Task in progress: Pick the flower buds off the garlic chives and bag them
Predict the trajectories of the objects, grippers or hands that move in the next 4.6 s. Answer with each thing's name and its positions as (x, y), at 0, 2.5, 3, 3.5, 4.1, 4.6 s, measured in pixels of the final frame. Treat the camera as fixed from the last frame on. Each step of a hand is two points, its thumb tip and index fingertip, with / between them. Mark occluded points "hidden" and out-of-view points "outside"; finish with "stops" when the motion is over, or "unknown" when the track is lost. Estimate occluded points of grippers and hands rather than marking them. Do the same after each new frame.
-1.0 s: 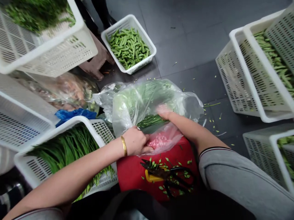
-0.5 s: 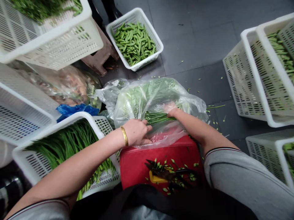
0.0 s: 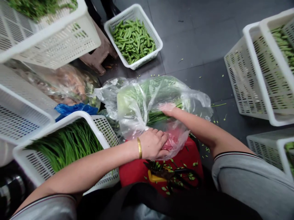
large bunch of budding garlic chives: (161, 114) hidden (131, 178) (131, 208) hidden hidden
clear plastic bag: (154, 109) (190, 178) stops
right hand: (163, 110)/(159, 109) outside (134, 207)/(133, 194) outside/(127, 202) unknown

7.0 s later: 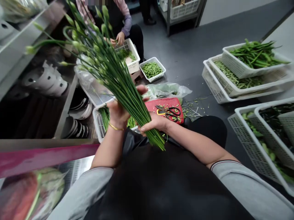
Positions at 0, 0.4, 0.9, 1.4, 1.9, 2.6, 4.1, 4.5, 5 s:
large bunch of budding garlic chives: (120, 82) (109, 94) (114, 103) (126, 100) (127, 91) (130, 102) (139, 98) (139, 98) (143, 98)
single garlic chive stem: (167, 137) (161, 124) (159, 103) (137, 107) hidden hidden hidden hidden hidden
left hand: (122, 94)/(135, 86) (124, 103)/(124, 102) (122, 104)/(122, 104) (135, 108)/(137, 105) (137, 105)/(141, 103) (137, 106)/(140, 105) (145, 115)/(146, 116) (144, 114)/(141, 116) (145, 117)/(150, 112)
right hand: (140, 131)/(137, 124) (153, 119)/(149, 116) (157, 110)/(158, 111) (134, 114)/(140, 114) (137, 110)/(144, 109) (145, 110)/(148, 119) (145, 85)/(154, 92) (160, 66)/(161, 74) (164, 64)/(166, 69)

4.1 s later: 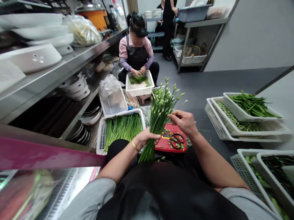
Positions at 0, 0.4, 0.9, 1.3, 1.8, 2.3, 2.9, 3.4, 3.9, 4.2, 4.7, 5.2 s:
right hand: (168, 114)/(172, 120) (183, 104)/(179, 107) (185, 103)/(184, 105) (170, 115)/(169, 113) (176, 105)/(177, 108) (184, 115)/(183, 116) (170, 117)/(176, 119) (175, 106)/(182, 103) (172, 107)/(175, 112) (161, 116)/(167, 113) (158, 124)/(169, 121) (168, 107)/(174, 105)

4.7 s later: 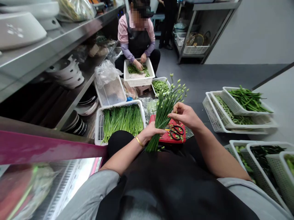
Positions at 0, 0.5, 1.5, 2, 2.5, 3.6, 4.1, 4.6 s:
large bunch of budding garlic chives: (163, 115) (164, 115) (162, 116) (157, 115) (165, 116) (166, 118) (165, 120) (161, 113)
small bunch of budding garlic chives: hidden hidden hidden hidden hidden hidden (219, 84) (248, 94)
left hand: (168, 132)/(166, 128) (169, 133)/(168, 129) (167, 132)/(162, 132) (162, 131)/(160, 128) (169, 136)/(165, 132) (168, 135)/(166, 131) (167, 136)/(165, 132) (166, 126)/(161, 125)
right hand: (166, 115)/(175, 113) (177, 98)/(183, 96) (169, 109)/(171, 112) (193, 109)/(193, 112) (218, 104)/(217, 99) unknown

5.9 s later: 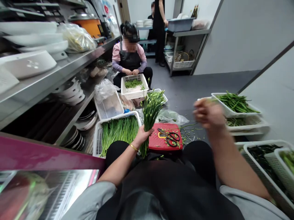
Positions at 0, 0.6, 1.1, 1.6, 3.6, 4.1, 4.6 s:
large bunch of budding garlic chives: (149, 119) (152, 123) (151, 125) (148, 125) (149, 127) (144, 124) (138, 124)
left hand: (155, 130)/(152, 129) (157, 136)/(151, 135) (155, 138)/(155, 136) (151, 140)/(151, 137) (154, 140)/(150, 141) (150, 137)/(148, 136) (144, 135)/(142, 135)
right hand: (204, 98)/(201, 107) (233, 82)/(222, 94) (197, 95)/(190, 98) (208, 88)/(205, 95) (205, 84)/(196, 85) unknown

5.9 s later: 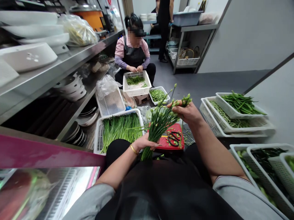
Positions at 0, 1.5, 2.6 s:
large bunch of budding garlic chives: (156, 128) (150, 128) (145, 125)
small bunch of budding garlic chives: (181, 107) (185, 108) (223, 87)
left hand: (160, 147)/(155, 146) (155, 141)/(154, 139) (149, 137)/(148, 137)
right hand: (171, 109)/(170, 109) (175, 96)/(174, 96) (228, 62)/(220, 79)

